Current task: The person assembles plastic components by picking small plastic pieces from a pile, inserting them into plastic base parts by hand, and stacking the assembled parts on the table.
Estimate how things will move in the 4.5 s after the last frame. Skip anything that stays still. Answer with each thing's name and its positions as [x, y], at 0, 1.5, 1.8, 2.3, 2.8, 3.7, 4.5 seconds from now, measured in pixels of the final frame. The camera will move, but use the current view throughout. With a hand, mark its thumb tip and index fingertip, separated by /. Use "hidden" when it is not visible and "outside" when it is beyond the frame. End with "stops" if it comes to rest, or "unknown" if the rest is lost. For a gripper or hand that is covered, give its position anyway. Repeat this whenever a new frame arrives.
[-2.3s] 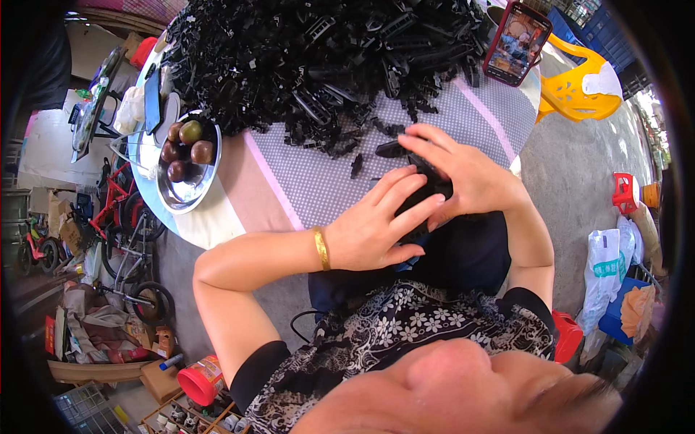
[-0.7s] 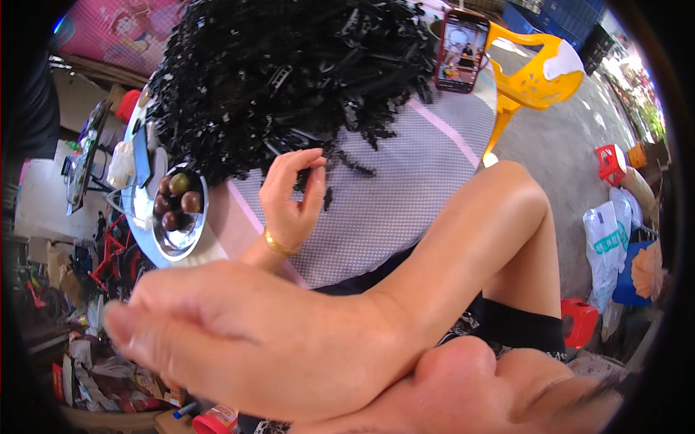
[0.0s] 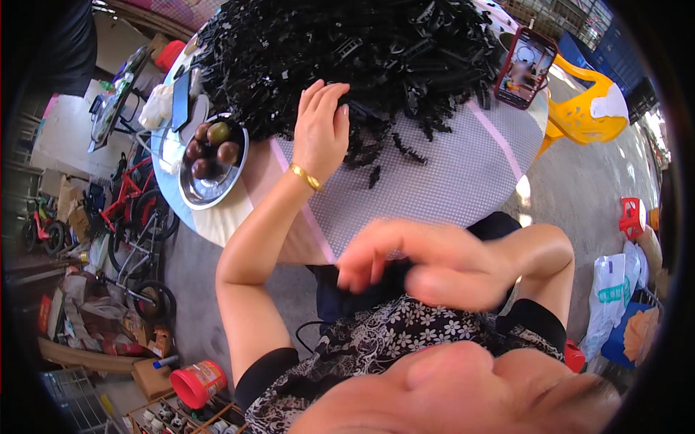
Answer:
black plastic base part: hidden [399, 143] [393, 140] [394, 144] [413, 185] stops
black plastic base part: hidden hidden hidden hidden hidden [374, 116] [392, 152]
left hand: [343, 109]/[347, 90] [391, 149]/[395, 125] [393, 151]/[397, 129] [394, 156]/[394, 127] [378, 135]/[382, 109] [364, 127]/[363, 105] [392, 162]/[392, 142]
right hand: [406, 292]/[348, 269] [420, 140]/[424, 133] [415, 149]/[418, 141] [409, 163]/[406, 149] [421, 195]/[421, 175] [434, 132]/[440, 128] [425, 143]/[427, 136]

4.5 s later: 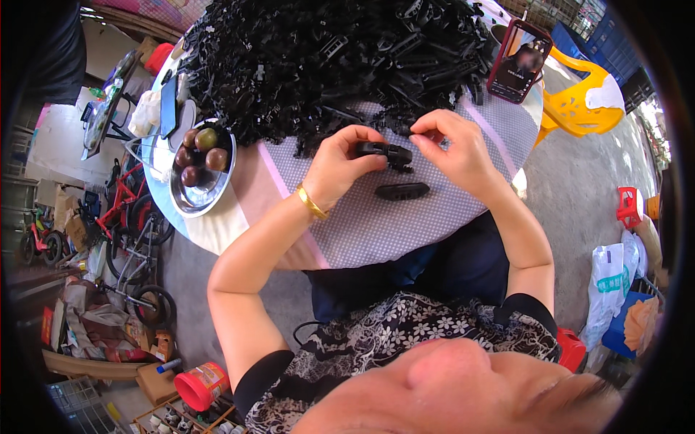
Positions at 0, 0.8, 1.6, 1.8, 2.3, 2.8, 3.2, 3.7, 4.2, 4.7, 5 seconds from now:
black plastic base part: [382, 152] [382, 147] [384, 155] [378, 147] [375, 159] [376, 147] [371, 144] [375, 176] [371, 190] stops
black plastic base part: hidden hidden hidden hidden hidden hidden hidden hidden hidden [367, 129] [388, 140]
left hand: [382, 162]/[381, 141] [389, 159]/[385, 136] [388, 163]/[386, 140] [381, 153]/[382, 133] [380, 164]/[381, 145] [374, 151]/[375, 134] [368, 146]/[370, 130] [378, 181]/[385, 159] [347, 132]/[352, 119] [362, 129]/[352, 106] [378, 147]/[380, 123]
right hand: [416, 142]/[417, 134] [401, 155]/[410, 144] [423, 152]/[421, 120] [595, 118]/[574, 61] unknown

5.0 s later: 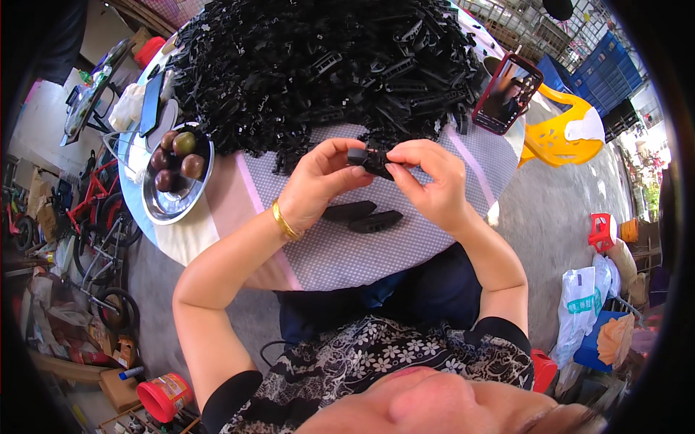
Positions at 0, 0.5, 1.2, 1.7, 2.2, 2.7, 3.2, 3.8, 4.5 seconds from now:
black plastic base part: [370, 163] [363, 164] [379, 183] [379, 209] stops
black plastic base part: hidden hidden hidden [340, 137] [361, 154] [371, 162] [365, 162] [367, 168] [377, 218]
left hand: [359, 169]/[363, 145] [364, 170]/[364, 145] [363, 175]/[369, 145] [332, 146]/[341, 119] [351, 155]/[352, 136] [364, 169]/[370, 148] [366, 170]/[366, 147] [364, 183]/[367, 157] [367, 172]/[372, 166]
right hand: [392, 165]/[395, 157] [394, 176]/[386, 165] [388, 195]/[387, 173] [397, 172]/[399, 156] [403, 156]/[406, 147] [394, 170]/[395, 162] [392, 186]/[385, 173] [386, 175]/[383, 152] [417, 110]/[414, 99]

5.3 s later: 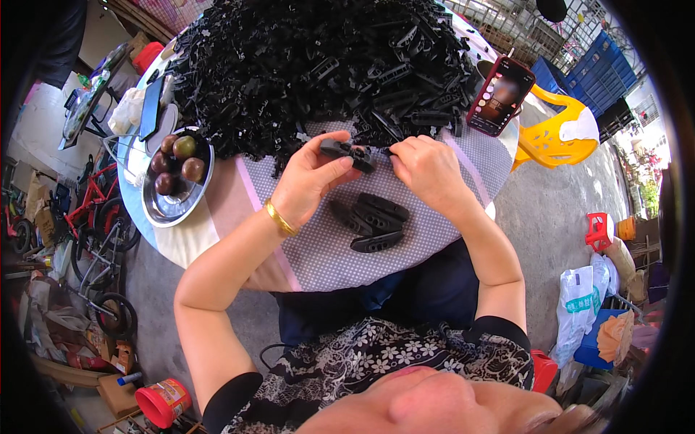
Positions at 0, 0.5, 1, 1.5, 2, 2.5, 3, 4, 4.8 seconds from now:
black plastic base part: [349, 155] [360, 165] [359, 165] [362, 172] [359, 178] [377, 207] stops
black plastic base part: hidden hidden hidden hidden hidden [412, 121] [353, 165] [366, 173] [356, 167]
small black plastic insert: [386, 152] [377, 163] hidden hidden hidden hidden hidden hidden hidden
small black plastic insert: hidden hidden hidden hidden hidden hidden [417, 159] [379, 159] hidden
left hand: [345, 156]/[345, 134] [361, 177]/[362, 149] [364, 178]/[366, 154] [363, 178]/[363, 158] [365, 186]/[366, 169] [374, 181]/[381, 168] [353, 169]/[358, 152] [364, 184]/[367, 156] [362, 173]/[364, 151]
right hand: [394, 162]/[397, 154] [379, 172]/[383, 158] [380, 174]/[384, 167] [380, 183]/[374, 160] [417, 138]/[413, 118] [427, 136]/[433, 128] [415, 168]/[425, 153] [387, 166]/[393, 161] [383, 182]/[378, 166]

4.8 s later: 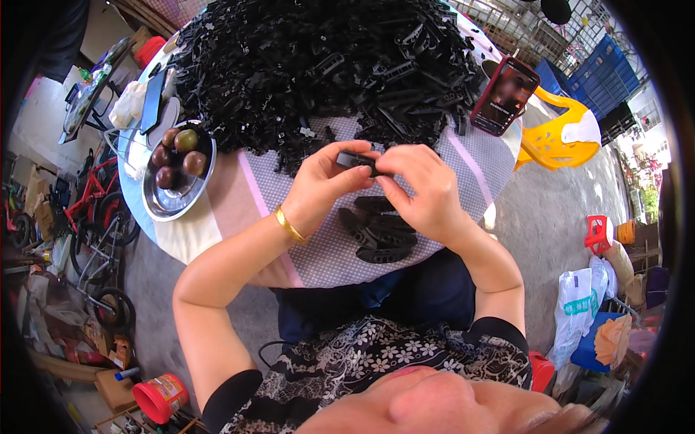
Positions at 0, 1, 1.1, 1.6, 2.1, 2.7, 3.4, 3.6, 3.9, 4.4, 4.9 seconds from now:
black plastic base part: [361, 163] [371, 193] [367, 194] [367, 194] [367, 194] hidden hidden hidden hidden hidden hidden
black plastic base part: hidden [397, 96] [401, 95] [326, 132] [346, 153] [351, 162] [366, 172] [376, 178] [383, 207] hidden hidden
black plastic base part: hidden hidden hidden hidden hidden hidden hidden hidden [394, 119] [348, 139] [350, 137]
left hand: [366, 170]/[369, 147] [377, 202]/[381, 176] [374, 185]/[376, 166] [324, 132]/[331, 140] [352, 160]/[350, 140] [364, 174]/[366, 152] [366, 186]/[366, 150] [374, 193]/[378, 161] [382, 212]/[394, 192] [344, 130]/[351, 129] [350, 148]/[347, 124]
right hand: [387, 179]/[382, 163] [416, 97]/[410, 85] [419, 98]/[415, 86] [376, 157]/[368, 136] [394, 141]/[392, 128] [380, 171]/[375, 157] [378, 187]/[372, 160] [391, 161]/[385, 139] [401, 131]/[407, 123] [376, 152]/[377, 141] [399, 157]/[401, 145]

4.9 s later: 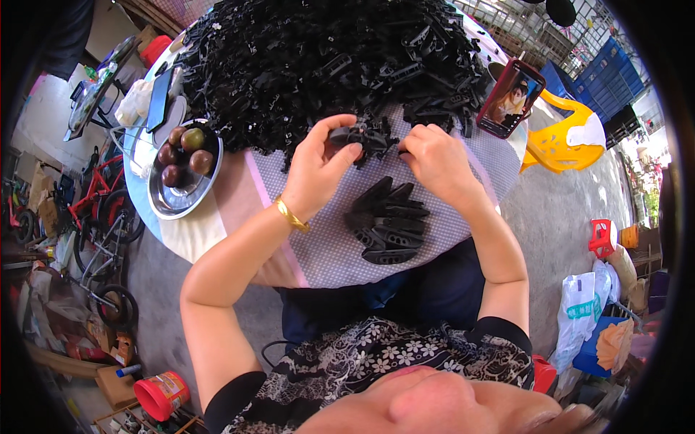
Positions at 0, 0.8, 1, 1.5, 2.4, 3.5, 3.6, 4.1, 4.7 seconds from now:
black plastic base part: [356, 138] [370, 161] [376, 165] [372, 166] [386, 180] [399, 220] [399, 220] hidden hidden
black plastic base part: hidden hidden hidden hidden hidden [357, 153] [352, 157] [366, 166] [363, 167]
small black plastic insert: hidden [409, 150] [388, 151] [381, 156] hidden hidden hidden hidden hidden
left hand: [357, 149]/[354, 125] [368, 168]/[369, 147] [372, 172]/[373, 149] [373, 177]/[375, 151] [380, 195]/[389, 170] [352, 154]/[352, 140] [353, 160]/[354, 142] [366, 179]/[365, 152] [372, 180]/[371, 157]
right hand: [405, 158]/[407, 147] [413, 157]/[413, 148] [403, 159]/[399, 145] [390, 168]/[392, 158] [416, 141]/[411, 127] [393, 160]/[386, 149] [395, 155]/[390, 145] [387, 164]/[385, 147] [386, 170]/[384, 161]

